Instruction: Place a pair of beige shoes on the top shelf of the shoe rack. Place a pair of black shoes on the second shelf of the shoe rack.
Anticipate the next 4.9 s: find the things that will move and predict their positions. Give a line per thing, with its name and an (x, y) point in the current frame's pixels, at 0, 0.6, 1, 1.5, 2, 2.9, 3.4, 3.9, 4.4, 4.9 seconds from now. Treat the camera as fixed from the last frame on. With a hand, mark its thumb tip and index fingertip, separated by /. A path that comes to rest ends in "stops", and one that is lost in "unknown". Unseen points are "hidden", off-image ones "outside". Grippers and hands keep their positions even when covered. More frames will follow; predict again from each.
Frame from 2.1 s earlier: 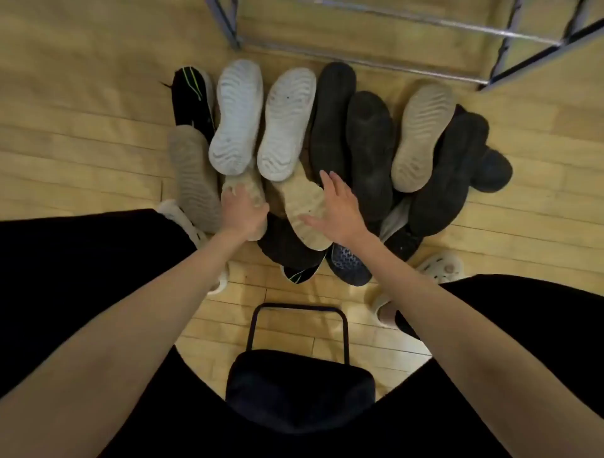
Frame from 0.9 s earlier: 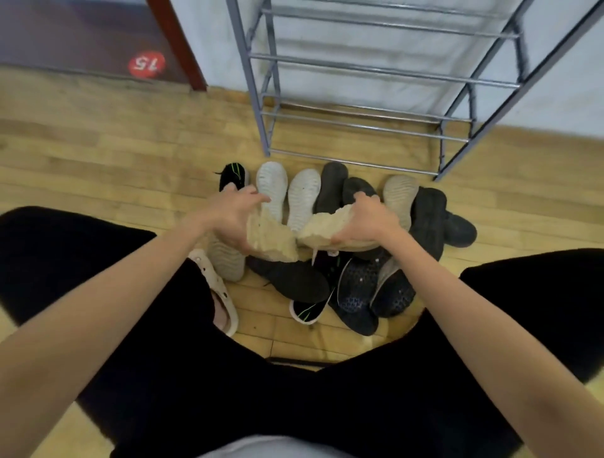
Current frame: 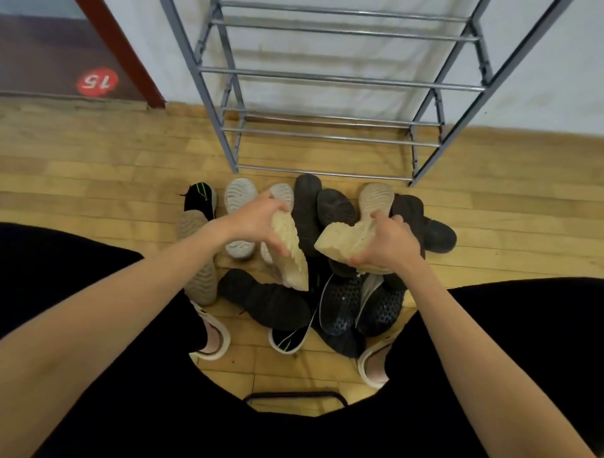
cream chunky-soled sneaker: (288, 247) (289, 234) (278, 232) (268, 210) (282, 212) (346, 147) (356, 149) stops
cream chunky-soled sneaker: (351, 245) (340, 219) (343, 211) (349, 202) (387, 203) (391, 141) (390, 145) (391, 150) stops
left hand: (291, 255)/(290, 209) (298, 214)/(285, 212) (293, 243)/(273, 230) (266, 215)/(268, 197) (274, 198)/(300, 196) (357, 155)/(343, 149) (367, 148)/(355, 141) (319, 191)/(320, 185) (290, 233)/(286, 226) (303, 234)/(293, 237)
right hand: (346, 262)/(374, 219) (355, 197)/(368, 195) (344, 196)/(360, 202) (347, 198)/(346, 195) (395, 188)/(376, 184) (379, 155)/(393, 141) (382, 164)/(393, 155) (366, 195)/(377, 187) (328, 251)/(363, 228) (323, 259)/(364, 235)

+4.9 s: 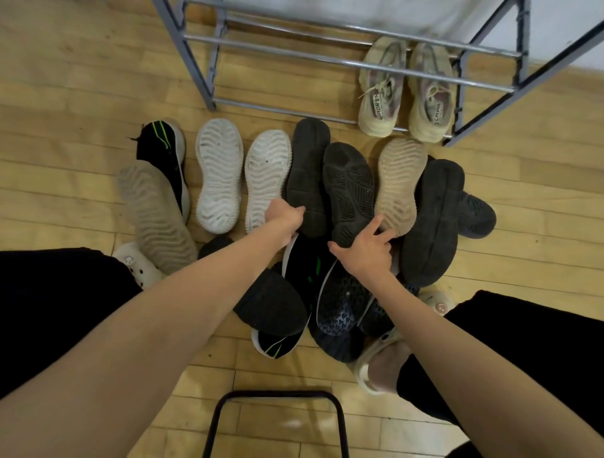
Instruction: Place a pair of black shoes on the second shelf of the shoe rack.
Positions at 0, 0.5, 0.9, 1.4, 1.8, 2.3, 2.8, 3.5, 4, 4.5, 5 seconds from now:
black shoe with red heel tab: (350, 195) (351, 206) (353, 211) (353, 215) (389, 220) (409, 217) (399, 218) (328, 204) (287, 161) (312, 176) (308, 174)
black shoe with red heel tab: (476, 215) (476, 215) (476, 215) (476, 215) (474, 212) (455, 209) (466, 186) (470, 195) (388, 172) (388, 179) (378, 181)
left hand: (302, 207)/(288, 208) (285, 198)/(278, 200) (295, 218)/(293, 224) (351, 221)/(354, 210) (380, 221)/(387, 209) (397, 216)/(406, 215) (391, 213)/(392, 207) (331, 202)/(324, 186) (299, 181)/(281, 144) (315, 219)/(316, 187) (311, 223)/(256, 189)
right hand: (327, 243)/(383, 214) (328, 236)/(383, 226) (336, 253)/(384, 241) (360, 257)/(381, 243) (476, 235)/(496, 214) (455, 236)/(469, 194) (463, 228)/(501, 187) (487, 195)/(450, 203) (415, 194)/(384, 189) (390, 197)/(383, 191) (396, 196)/(392, 200)

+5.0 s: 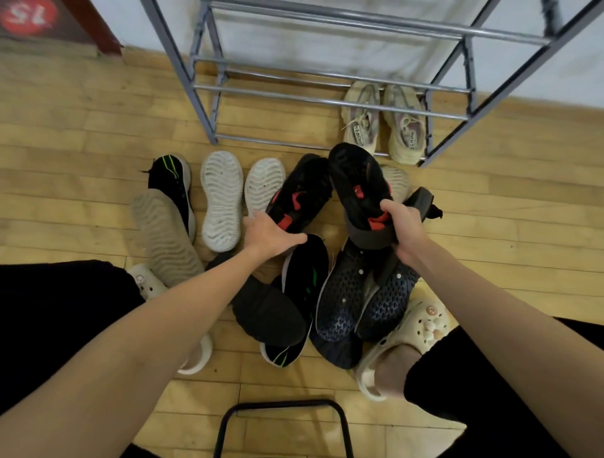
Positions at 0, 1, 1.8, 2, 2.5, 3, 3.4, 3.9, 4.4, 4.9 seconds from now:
black shoe with red heel tab: (301, 194) (246, 93) (246, 111) stops
black shoe with red heel tab: (361, 195) (291, 101) (294, 117) stops
black sneaker with orange toe marks: (296, 200) (296, 200) (296, 200) (296, 198) (307, 195) (310, 174) (280, 193) (231, 226) (245, 198) (259, 185)
black sneaker with orange toe marks: (418, 208) (418, 208) (418, 208) (418, 208) (415, 227) (398, 209) (358, 240) (325, 239) (342, 225) (354, 238)
left hand: (306, 236)/(256, 210) (260, 126)/(215, 121) (301, 218)/(260, 203) (295, 216)/(263, 216) (301, 204)/(285, 196) (302, 159)/(294, 159) (260, 169)/(252, 175) (223, 181)/(223, 179) (262, 187)/(234, 157) (262, 210)/(246, 184)
right hand: (377, 207)/(375, 211) (308, 126)/(305, 123) (346, 211)/(345, 197) (379, 227)/(387, 210) (413, 239)/(409, 242) (418, 211)/(408, 209) (364, 256)/(353, 240) (341, 202)/(344, 213) (327, 216)/(342, 229) (343, 219)/(376, 229)

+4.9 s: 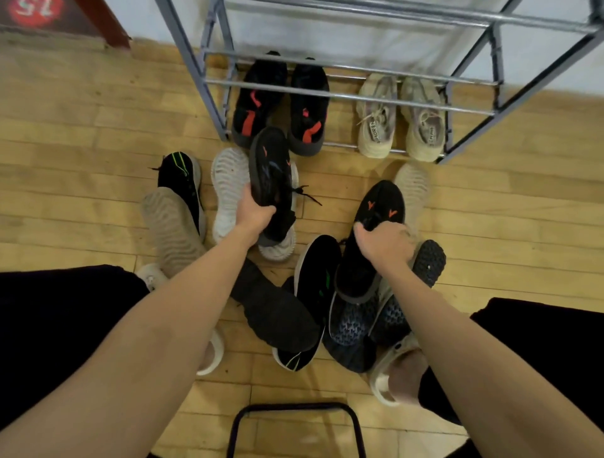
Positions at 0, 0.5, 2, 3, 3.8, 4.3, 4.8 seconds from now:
black sneaker with orange toe marks: (272, 184) (255, 185) (236, 32) (248, 94) stops
black sneaker with orange toe marks: (370, 240) (368, 220) (302, 26) (303, 95) stops
black sneaker with grey stripes: (272, 309) (272, 309) (272, 309) (270, 305) (268, 274) (302, 249) (310, 238)
left hand: (274, 210)/(257, 183) (236, 205)/(229, 176) (230, 87)/(227, 80) (292, 285)/(233, 285) (287, 297)/(255, 247) (276, 270)/(269, 214) (297, 241)/(289, 246)
right hand: (359, 220)/(393, 231) (348, 234)/(390, 212) (296, 92)/(319, 58) (333, 291)/(332, 266) (336, 226)/(341, 225) (331, 238)/(329, 245) (348, 231)/(340, 241)

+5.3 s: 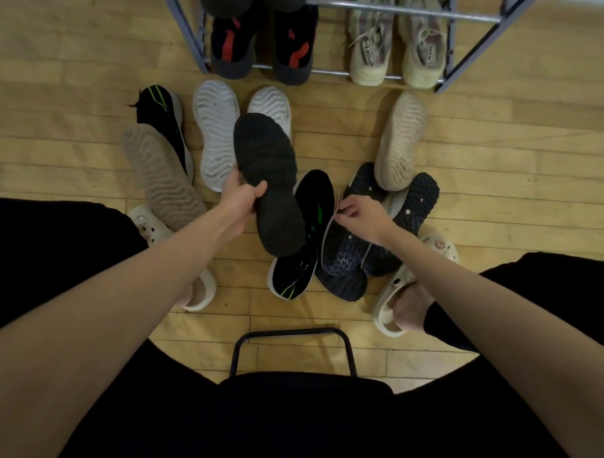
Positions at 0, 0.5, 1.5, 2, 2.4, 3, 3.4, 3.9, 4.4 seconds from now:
black sneaker with grey stripes: (270, 184) (224, 204) (215, 221) (209, 220) (226, 181) (256, 126) (244, 129) (284, 119) outside
black sneaker with grey stripes: (342, 283) (342, 283) (342, 283) (302, 238) (314, 185) (379, 123) (414, 100) (453, 85) outside
black sneaker with green stripes: (305, 234) (301, 233) (304, 149) stops
left hand: (265, 185)/(251, 159) (223, 203)/(206, 175) (214, 218)/(201, 189) (210, 213)/(196, 184) (225, 170)/(207, 136) (250, 123)/(231, 70) (239, 93)/(257, 102) (291, 101)/(310, 102) outside
right hand: (333, 213)/(338, 211) (318, 268)/(274, 240) (282, 216)/(284, 192) (275, 225)/(286, 178) (312, 170)/(354, 156) (433, 128)/(396, 147) (449, 131)/(405, 138) (450, 74)/(455, 93) outside/(507, 9)

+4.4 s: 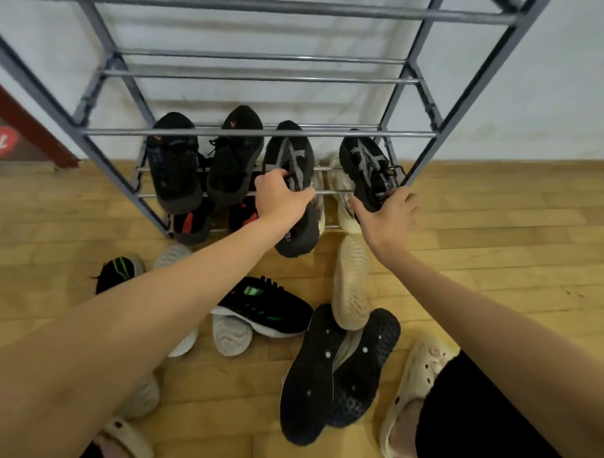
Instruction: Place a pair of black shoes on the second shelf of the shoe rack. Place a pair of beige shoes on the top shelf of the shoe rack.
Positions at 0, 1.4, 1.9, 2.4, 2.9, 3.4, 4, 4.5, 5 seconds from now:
beige sneaker with wavy sole: (351, 281) (351, 281) (350, 274) (271, 287) (218, 295) (217, 294) (309, 252) (338, 195) (380, 115)
beige sneaker with wavy sole: (108, 350) (108, 350) (108, 350) (108, 350) (108, 350) (119, 353) (131, 304) (102, 195) (258, 99)
left hand: (312, 186)/(296, 176) (256, 296)/(256, 283) (228, 338)/(228, 328) (178, 344)/(179, 337) (84, 332)/(126, 310) (84, 347)/(117, 319) (112, 351)/(96, 294) (123, 234)/(61, 200) (272, 106)/(229, 113)
right hand: (353, 195)/(390, 197) (349, 307)/(365, 289) (332, 303)/(358, 299) (262, 323)/(289, 312) (209, 342)/(239, 320) (203, 340)/(234, 317) (293, 308)/(340, 289) (355, 225)/(373, 238) (428, 113)/(405, 118)

